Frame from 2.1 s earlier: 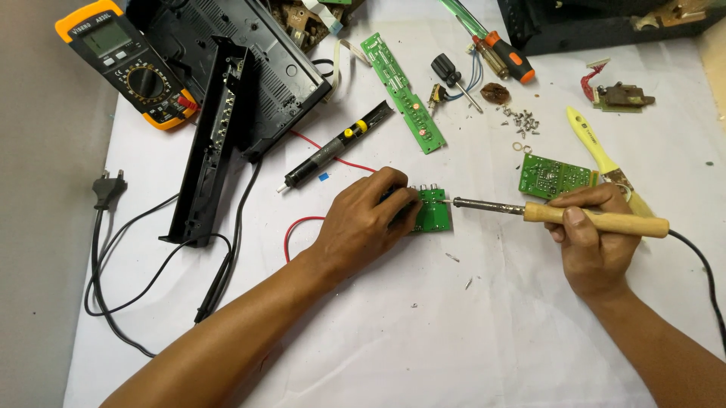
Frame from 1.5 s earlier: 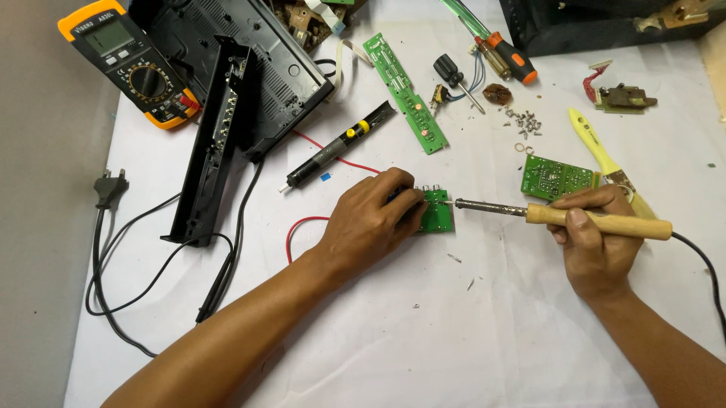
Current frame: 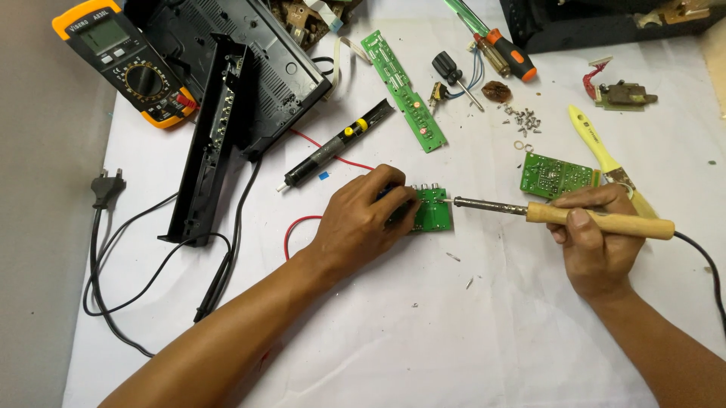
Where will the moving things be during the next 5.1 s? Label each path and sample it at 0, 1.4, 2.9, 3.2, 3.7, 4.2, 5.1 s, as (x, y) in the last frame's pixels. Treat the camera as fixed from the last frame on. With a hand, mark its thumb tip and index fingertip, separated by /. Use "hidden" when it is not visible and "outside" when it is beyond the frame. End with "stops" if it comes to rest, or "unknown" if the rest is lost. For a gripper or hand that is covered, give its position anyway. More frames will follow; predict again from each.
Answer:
right hand: (577, 209)/(570, 209) (569, 212)/(562, 211) (570, 212)/(562, 210) (570, 210)/(562, 209) (565, 212)/(557, 209) (566, 210)/(558, 209) (562, 210)/(551, 208)

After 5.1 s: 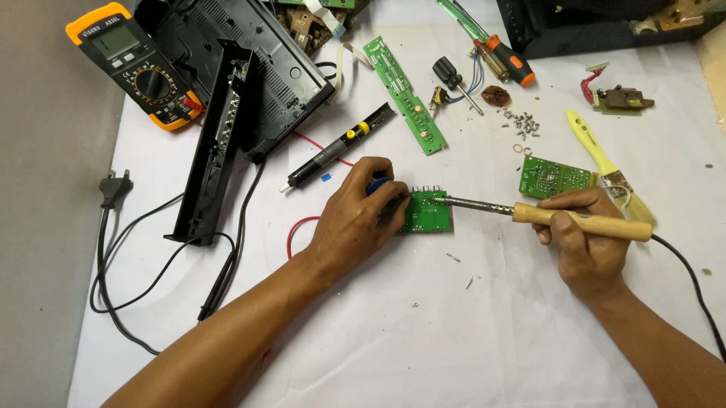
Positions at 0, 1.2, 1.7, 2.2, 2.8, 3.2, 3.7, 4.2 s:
blue spool of solder wire: (378, 188) (380, 189) (380, 189) (383, 191) (379, 188) (365, 180) (364, 177) (372, 194)
left hand: (405, 198)/(403, 189) (407, 200)/(406, 190) (407, 200)/(407, 192) (409, 200)/(407, 190) (407, 197)/(407, 188) (400, 182)/(387, 178) (389, 180)/(388, 176) (400, 200)/(407, 199)
right hand: (560, 211)/(550, 209) (555, 212)/(547, 210) (555, 213)/(546, 209) (556, 213)/(547, 209) (564, 210)/(553, 208) (575, 203)/(564, 203) (572, 205)/(560, 204) (569, 207)/(557, 207)

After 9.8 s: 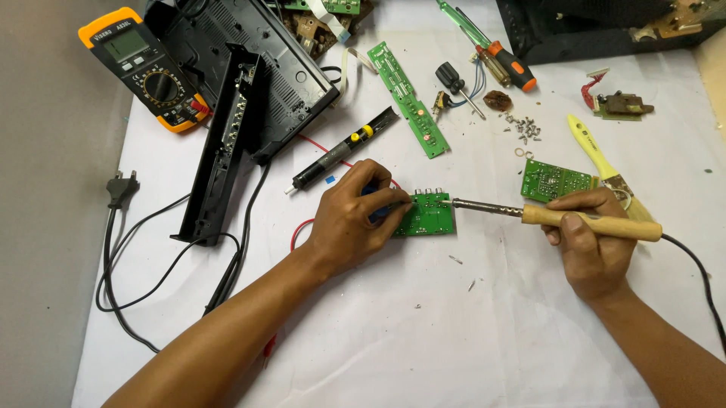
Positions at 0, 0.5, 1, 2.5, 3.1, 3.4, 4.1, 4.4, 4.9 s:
wooden-handled soldering iron: (549, 218) (542, 221) (540, 222) (544, 221) (540, 222) (538, 223) (536, 225) (536, 224) (543, 222)
blue spool of solder wire: (375, 198) (379, 207) (379, 206) (379, 207) stops
right hand: (570, 213)/(559, 211) (562, 217)/(552, 214) (560, 218)/(551, 216) (566, 216)/(556, 214) (559, 219)/(549, 215) (556, 221)/(548, 216) (554, 223)/(547, 216) (553, 224)/(546, 217) (563, 219)/(553, 215)

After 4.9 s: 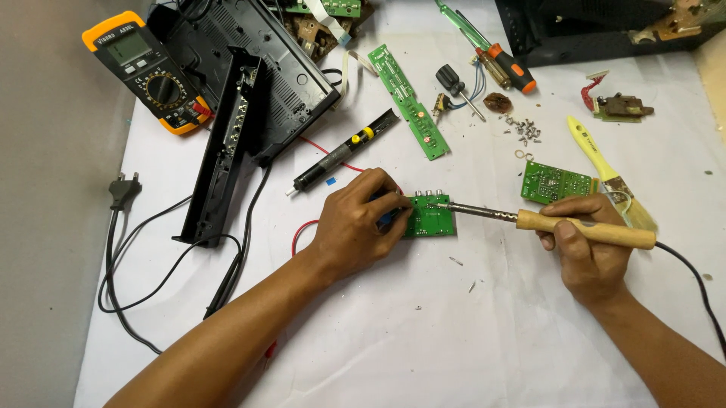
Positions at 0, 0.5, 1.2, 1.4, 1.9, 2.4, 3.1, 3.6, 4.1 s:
wooden-handled soldering iron: (543, 223) (534, 226) (532, 228) (532, 228) (533, 229) (542, 223) (549, 217) (555, 203) (533, 210)
blue spool of solder wire: (383, 213) (385, 215) (389, 219) (389, 219) (387, 216) (383, 211) (341, 170) (352, 193) (360, 197)
left hand: (404, 209)/(409, 207) (405, 210)/(408, 209) (408, 210)/(408, 212) (408, 209)/(408, 213) (408, 208)/(408, 210) (409, 197)/(406, 196) (363, 157)/(366, 169) (385, 184)/(387, 183) (381, 200)/(377, 193)
right hand: (563, 220)/(553, 216) (553, 225)/(546, 218) (549, 228)/(544, 221) (550, 227)/(544, 220) (551, 229)/(544, 220) (563, 222)/(552, 216) (569, 214)/(560, 211) (583, 196)/(569, 200) (554, 206)/(542, 205)

